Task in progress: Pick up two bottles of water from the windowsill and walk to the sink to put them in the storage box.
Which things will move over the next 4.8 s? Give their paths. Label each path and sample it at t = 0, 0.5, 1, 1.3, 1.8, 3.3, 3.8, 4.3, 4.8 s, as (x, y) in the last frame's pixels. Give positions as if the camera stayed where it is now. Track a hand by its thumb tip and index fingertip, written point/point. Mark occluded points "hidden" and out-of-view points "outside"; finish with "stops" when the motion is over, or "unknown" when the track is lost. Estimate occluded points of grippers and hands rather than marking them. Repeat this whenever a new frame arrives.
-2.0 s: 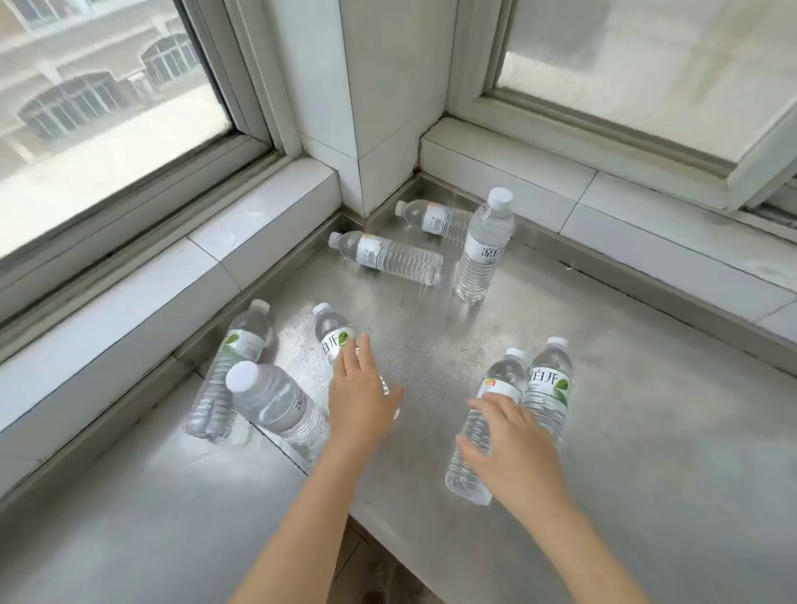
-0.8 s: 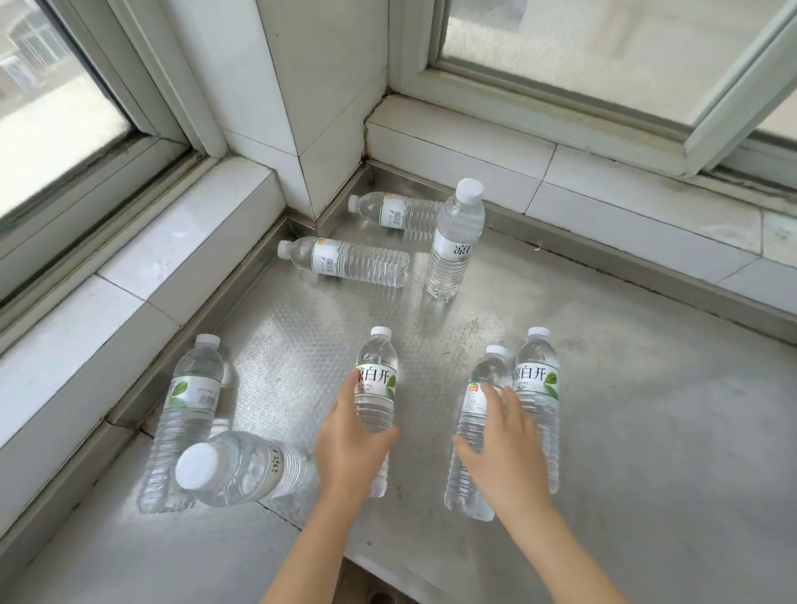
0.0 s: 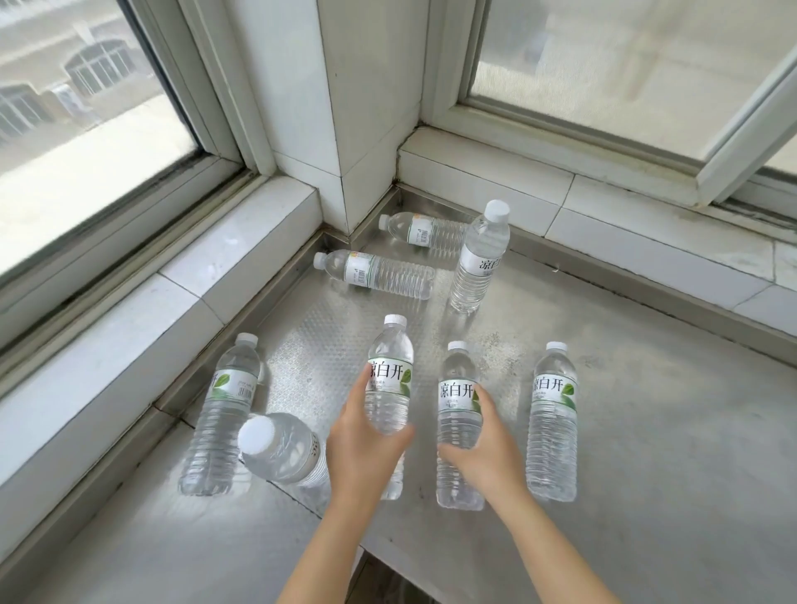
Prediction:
clear water bottle with white cap: (387, 406) (399, 457) outside hidden hidden hidden hidden hidden hidden
clear water bottle with white cap: (460, 425) (499, 448) outside outside hidden hidden hidden hidden hidden
left hand: (413, 426)/(370, 364) (432, 476)/(374, 402) outside unknown
right hand: (437, 445)/(476, 381) (481, 485)/(516, 397) outside/(505, 549) outside unknown

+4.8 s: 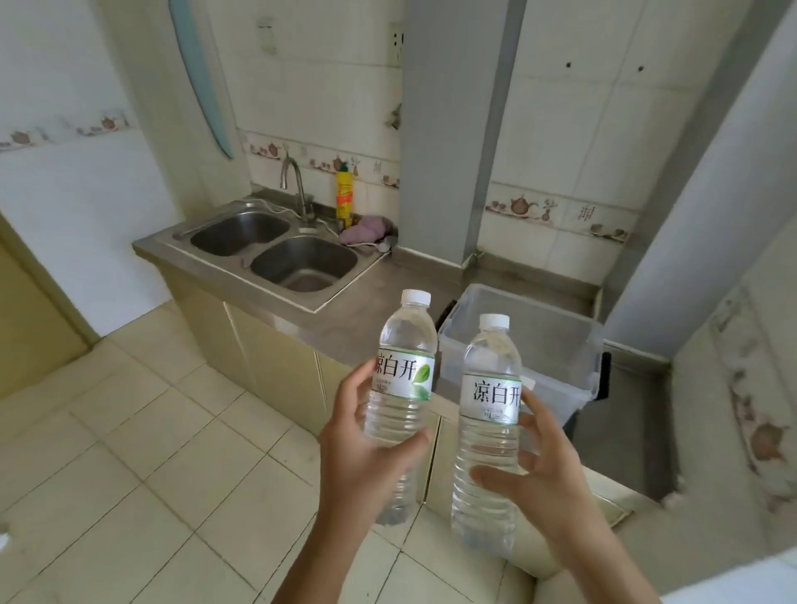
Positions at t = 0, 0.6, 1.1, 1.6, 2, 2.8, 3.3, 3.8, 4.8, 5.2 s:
clear water bottle with white cap: (398, 405) (507, 272) (543, 297) (541, 313) (540, 323) (544, 331) (547, 321) stops
clear water bottle with white cap: (488, 432) (565, 310) (578, 322) (575, 341) (574, 345) (578, 331) stops
left hand: (432, 443)/(388, 369) (526, 290)/(504, 244) (560, 312)/(545, 282) (558, 329)/(538, 296) (550, 342)/(538, 304) (547, 349)/(538, 319) (555, 332)/(549, 299) (551, 325)/(575, 288) (543, 288)/(545, 268) (507, 299)/(515, 292)
right hand: (471, 479)/(506, 390) (536, 316)/(579, 278) (556, 325)/(593, 297) (548, 330)/(577, 318) (553, 334)/(581, 316) (578, 317)/(587, 286) (580, 320)/(596, 282) (584, 329)/(592, 288) (592, 305)/(606, 287) (552, 342)/(571, 324)

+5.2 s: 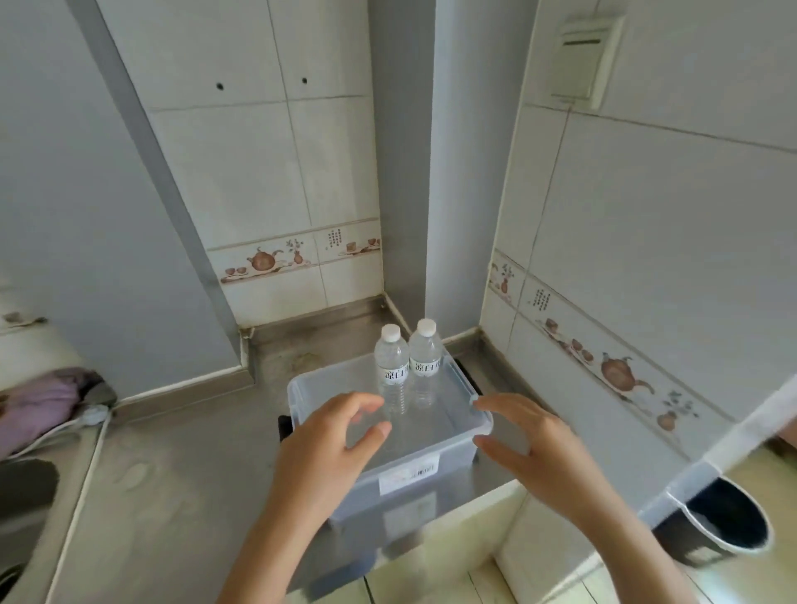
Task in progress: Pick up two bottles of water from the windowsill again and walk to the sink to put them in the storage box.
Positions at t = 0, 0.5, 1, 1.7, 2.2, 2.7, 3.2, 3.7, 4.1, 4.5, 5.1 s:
left hand: (388, 421)/(386, 401) outside/(555, 581) outside unknown
right hand: (474, 436)/(469, 397) outside unknown

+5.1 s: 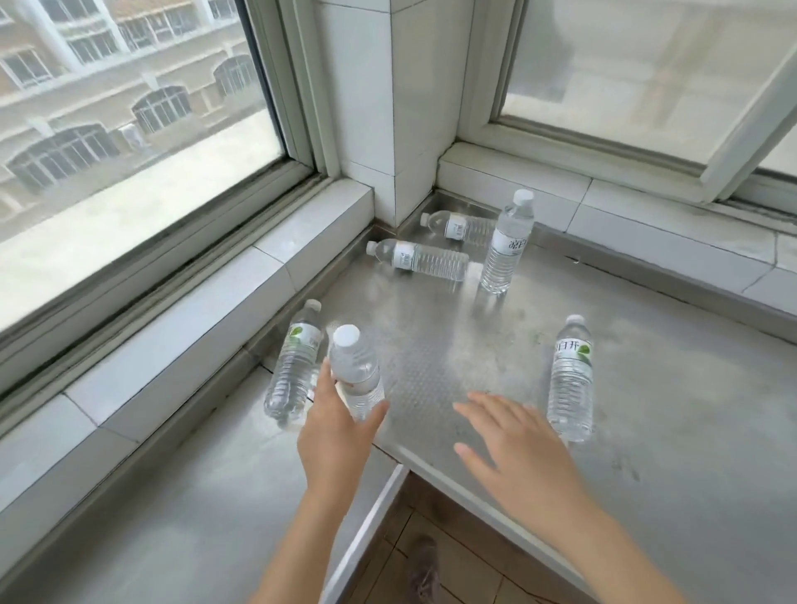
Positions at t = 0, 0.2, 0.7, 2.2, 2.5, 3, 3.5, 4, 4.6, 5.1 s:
clear water bottle with white cap: (357, 375) (357, 373) (422, 356) (399, 401) (355, 574) outside hidden hidden hidden hidden
clear water bottle with white cap: (572, 379) (572, 379) (572, 379) (492, 356) (467, 446) outside hidden hidden hidden hidden
left hand: (388, 397)/(329, 354) (395, 373)/(332, 355) (451, 363)/(418, 342) (428, 411)/(359, 348) (392, 591)/(283, 523) unknown
right hand: (457, 437)/(454, 392) (454, 416)/(451, 374) (505, 380)/(503, 343) (477, 390)/(505, 301) (461, 507)/(457, 375) outside unknown

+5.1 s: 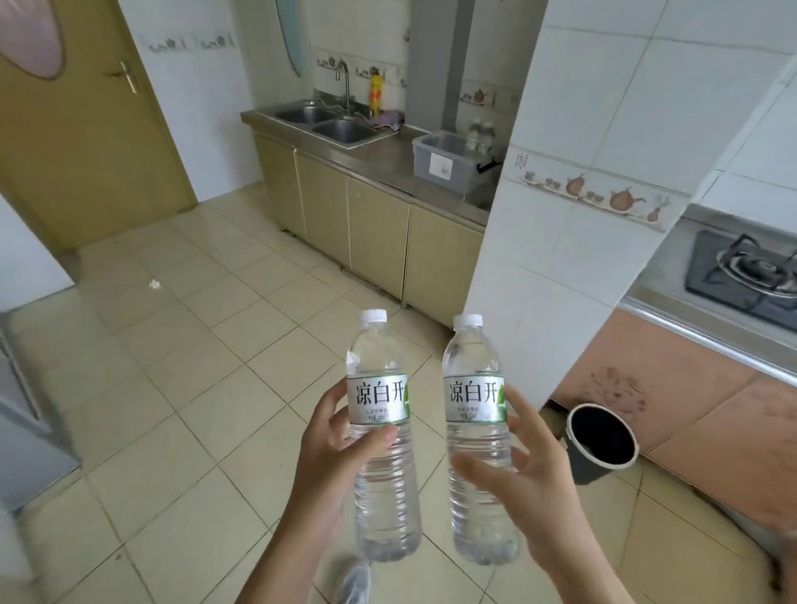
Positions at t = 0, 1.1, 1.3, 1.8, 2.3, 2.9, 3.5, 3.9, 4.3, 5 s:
clear water bottle with white cap: (381, 435) (367, 179) (372, 167) (384, 132) (430, 113) (472, 123) (474, 138) (468, 153) (464, 146) (464, 148)
clear water bottle with white cap: (478, 438) (408, 177) (409, 168) (414, 141) (453, 124) (486, 130) (492, 148) (485, 162) (481, 154) (479, 155)
left hand: (396, 440)/(371, 380) (376, 164)/(360, 154) (379, 152)/(366, 144) (386, 122)/(383, 113) (430, 102)/(431, 96) (469, 120)/(473, 110) (470, 136)/(475, 122) (464, 150)/(470, 137) (463, 144)/(471, 128) (465, 137)/(477, 123)
right hand: (456, 466)/(498, 385) (396, 182)/(410, 144) (397, 169)/(414, 137) (401, 140)/(419, 115) (439, 123)/(458, 99) (470, 126)/(492, 114) (475, 143)/(492, 131) (470, 153)/(490, 147) (470, 146)/(489, 137) (472, 140)/(481, 130)

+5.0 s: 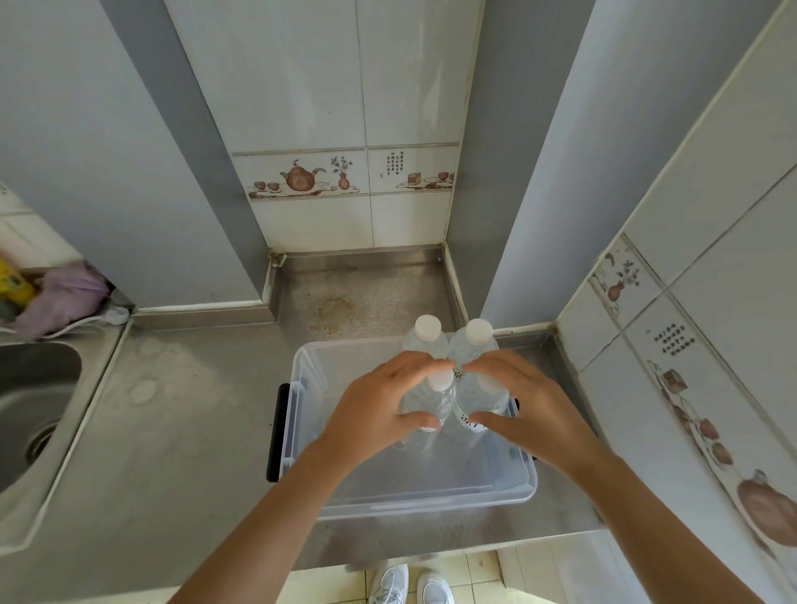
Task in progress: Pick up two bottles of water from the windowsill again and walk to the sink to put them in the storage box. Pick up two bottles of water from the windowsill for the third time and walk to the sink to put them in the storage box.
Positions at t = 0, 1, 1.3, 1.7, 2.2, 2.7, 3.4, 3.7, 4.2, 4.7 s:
left hand: (443, 421)/(450, 362) (446, 396)/(433, 349) (428, 414)/(420, 372) (400, 551)/(389, 484) outside outside unknown
right hand: (467, 416)/(465, 366) (478, 410)/(470, 362) (513, 426)/(513, 389) (527, 592)/(564, 505) outside unknown

